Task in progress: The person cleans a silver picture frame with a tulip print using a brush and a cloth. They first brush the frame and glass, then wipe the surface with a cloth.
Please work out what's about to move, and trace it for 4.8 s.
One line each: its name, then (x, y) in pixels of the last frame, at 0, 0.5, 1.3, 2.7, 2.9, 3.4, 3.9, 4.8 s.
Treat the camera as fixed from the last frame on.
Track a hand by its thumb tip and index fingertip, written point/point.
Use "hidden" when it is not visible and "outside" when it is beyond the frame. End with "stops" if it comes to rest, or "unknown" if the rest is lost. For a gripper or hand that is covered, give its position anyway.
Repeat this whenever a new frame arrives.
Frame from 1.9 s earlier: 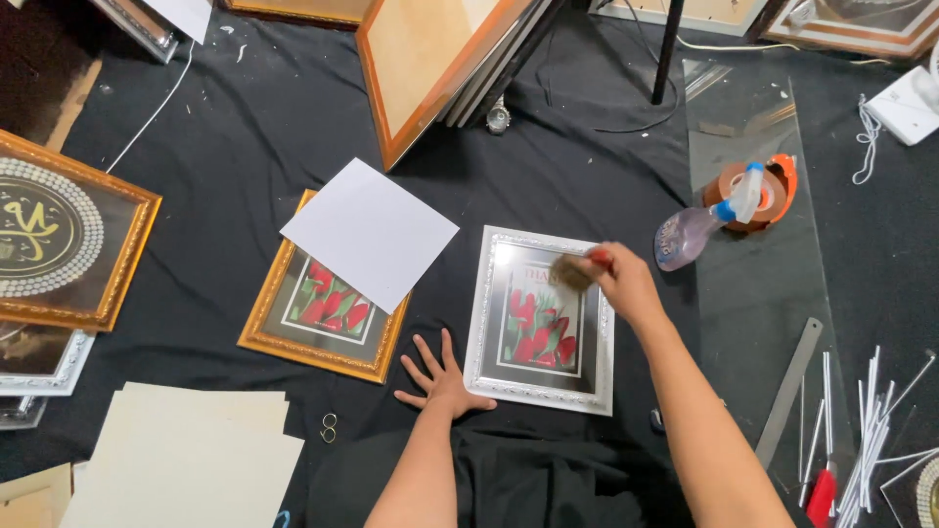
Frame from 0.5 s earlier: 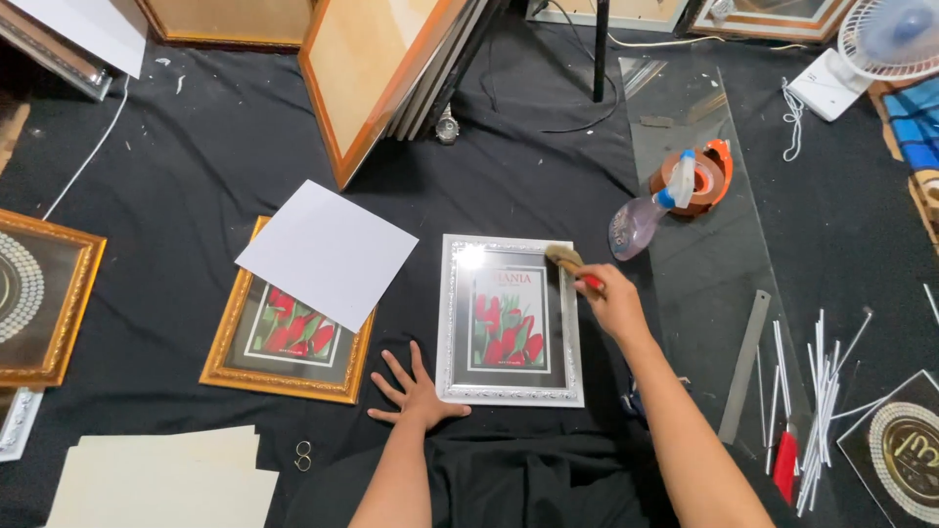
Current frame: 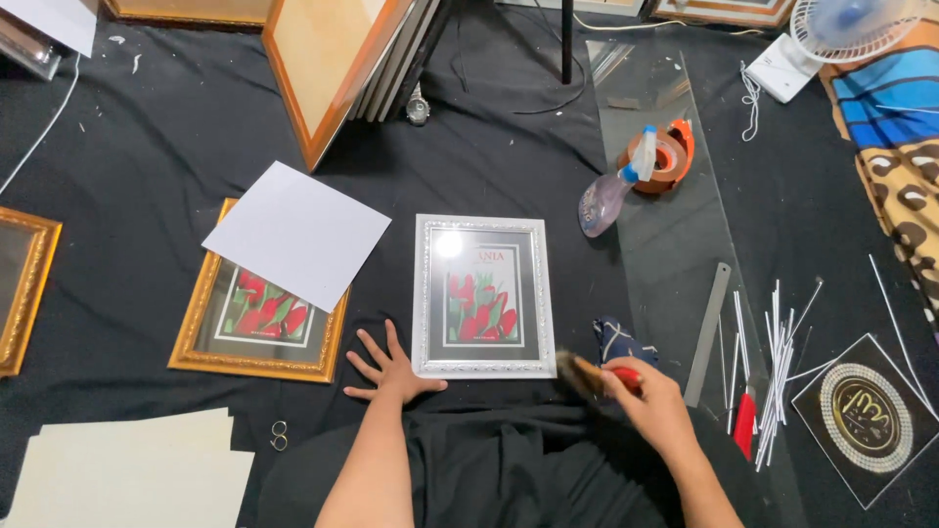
red-handled paintbrush: (593, 377) (444, 344) (491, 294) (497, 250) (587, 240) (410, 213) (560, 222) (452, 228)
left hand: (445, 384)/(385, 323) (419, 358)/(389, 319) (449, 386)/(387, 322) stops
right hand: (605, 379)/(602, 370) (437, 347)/(446, 348) (491, 297)/(494, 301) (518, 233)/(519, 239) (588, 225)/(598, 243) (425, 194)/(428, 207) (584, 190)/(587, 208) (466, 218)/(468, 231)

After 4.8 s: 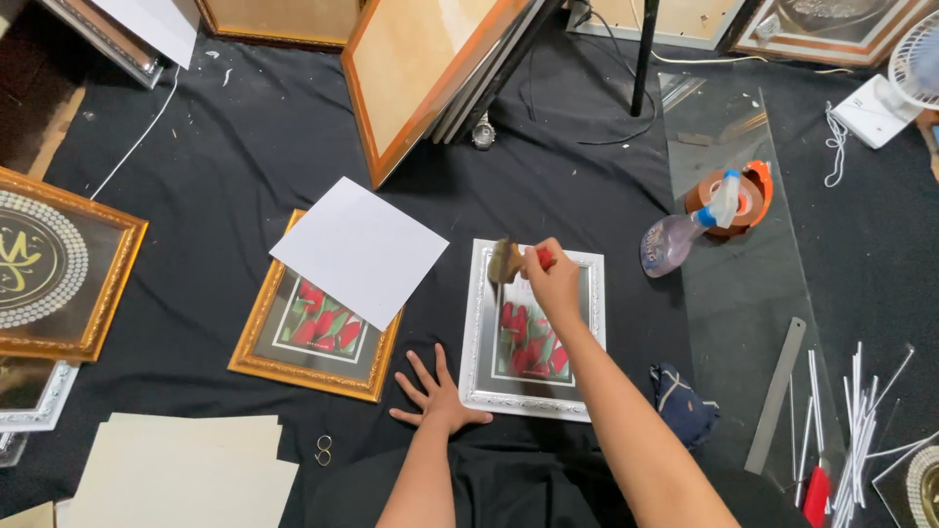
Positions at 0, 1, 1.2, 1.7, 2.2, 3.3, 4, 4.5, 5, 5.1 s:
red-handled paintbrush: (515, 261) (514, 359) (513, 304) (505, 371) (560, 375) (609, 313) (573, 262) (528, 244) (530, 249) (509, 260)
right hand: (531, 252)/(532, 265) (524, 340)/(526, 348) (523, 304)/(523, 308) (512, 374)/(516, 369) (569, 390)/(567, 371) (617, 285)/(624, 299) (568, 267)/(573, 257) (525, 247)/(529, 241) (528, 251)/(535, 248) (506, 263)/(512, 258)

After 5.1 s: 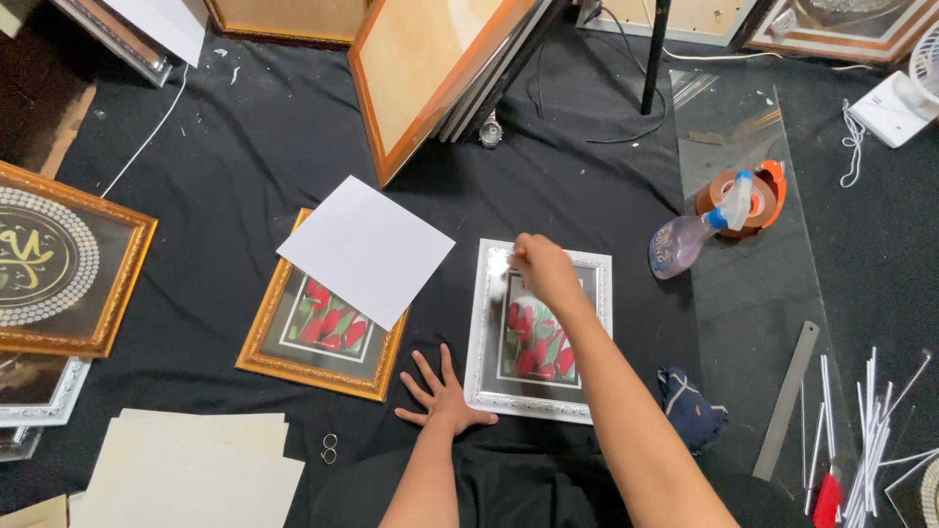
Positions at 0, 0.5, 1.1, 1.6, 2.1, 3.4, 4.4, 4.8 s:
red-handled paintbrush: (516, 260) (500, 262) (513, 388) (565, 244) (592, 392) (641, 348) (582, 234) (501, 232)
right hand: (513, 262)/(519, 257) (503, 266)/(509, 260) (521, 387)/(514, 381) (563, 254)/(566, 247) (601, 382)/(593, 377) (652, 329)/(651, 340) (581, 231)/(587, 231) (499, 224)/(505, 224)

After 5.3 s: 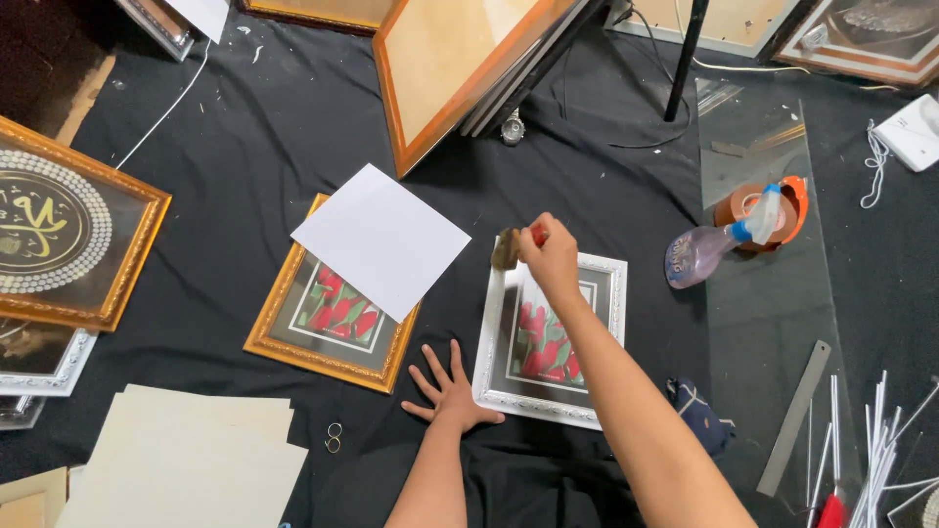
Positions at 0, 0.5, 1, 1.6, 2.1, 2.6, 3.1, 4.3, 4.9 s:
red-handled paintbrush: (515, 245) (490, 366) (522, 418) (523, 434) (698, 421) (650, 405) (652, 286) (516, 209) (503, 321)
left hand: (503, 417)/(451, 344) (499, 419)/(451, 342) (476, 414)/(449, 343) (471, 413)/(449, 344) (501, 421)/(448, 343) (500, 418)/(449, 340) (501, 419)/(450, 343) (505, 418)/(451, 344) (496, 417)/(454, 341)
right hand: (527, 232)/(533, 242) (494, 361)/(504, 364) (537, 436)/(537, 426) (535, 462)/(532, 450) (716, 433)/(715, 427) (664, 390)/(662, 391) (668, 261)/(667, 275) (528, 200)/(530, 201) (510, 317)/(522, 322)

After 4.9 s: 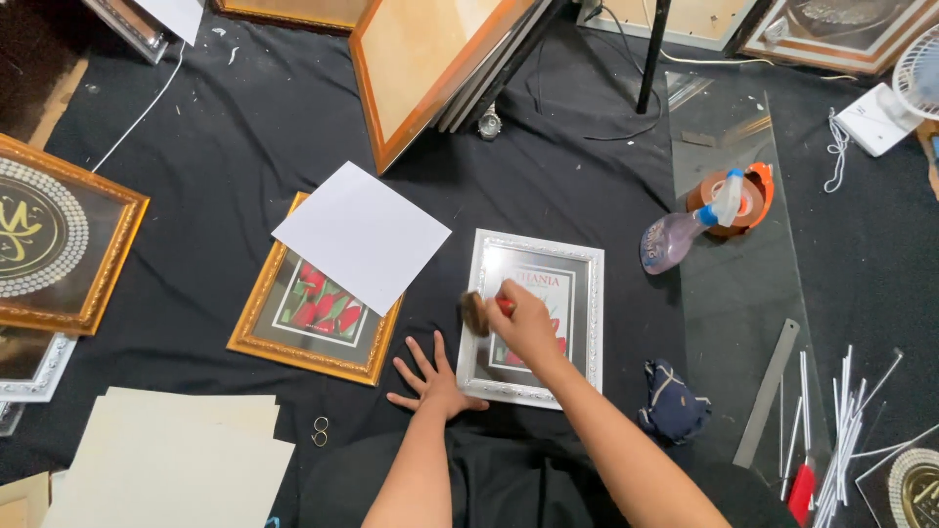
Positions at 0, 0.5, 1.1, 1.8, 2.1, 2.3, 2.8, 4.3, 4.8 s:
red-handled paintbrush: (481, 311) (482, 364) (537, 365) (517, 305) (564, 290) (616, 270) (562, 244) (600, 362) (636, 321)
right hand: (487, 306)/(500, 311) (496, 359)/(501, 356) (533, 359)/(535, 367) (515, 299)/(522, 304) (587, 271)/(590, 276) (620, 259)/(625, 267) (585, 222)/(590, 232) (627, 353)/(625, 358) (645, 358)/(646, 360)

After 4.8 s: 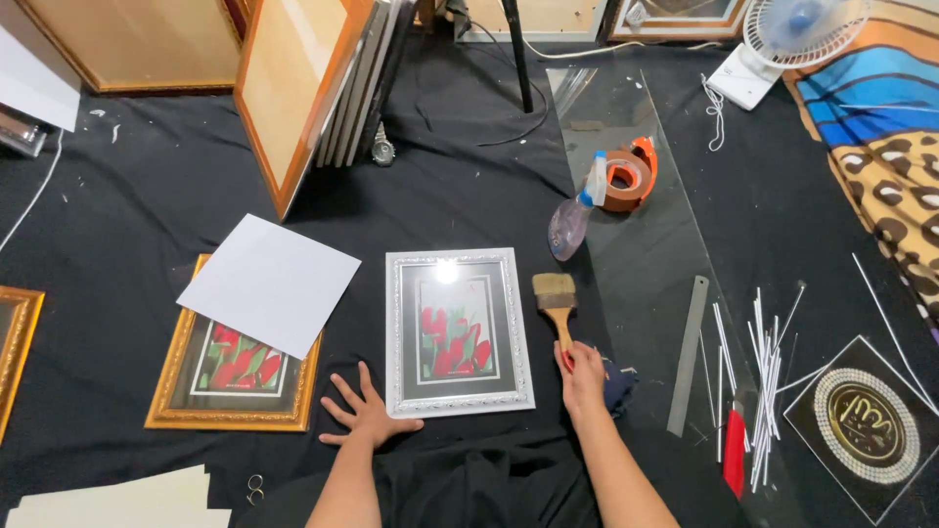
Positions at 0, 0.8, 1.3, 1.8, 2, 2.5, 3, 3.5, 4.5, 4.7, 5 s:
purple spray bottle: (574, 220) (573, 227) (517, 434) (514, 418) (517, 415) (526, 414) (595, 244) (588, 235) stops
dark blue cloth: (618, 386) (618, 386) (618, 386) (618, 386) (618, 386) (618, 386) (618, 386) (594, 384) (485, 333) (421, 349) (464, 376)
left hand: (423, 425)/(359, 366) (425, 425)/(361, 367) (424, 427)/(359, 367) (427, 426)/(363, 367) (425, 425)/(361, 366) (427, 428)/(361, 370) (428, 425)/(363, 366) (439, 417)/(359, 368) (431, 425)/(365, 364) (436, 421)/(364, 367) (427, 424)/(363, 369)
right hand: (573, 344)/(575, 345) (578, 192)/(600, 181) (484, 375)/(491, 388) (485, 362)/(512, 388) (493, 359)/(517, 383) (504, 357)/(524, 377) (597, 226)/(616, 214) (598, 393)/(609, 380) (487, 334)/(500, 325) (425, 361)/(429, 344) (488, 385)/(477, 371)

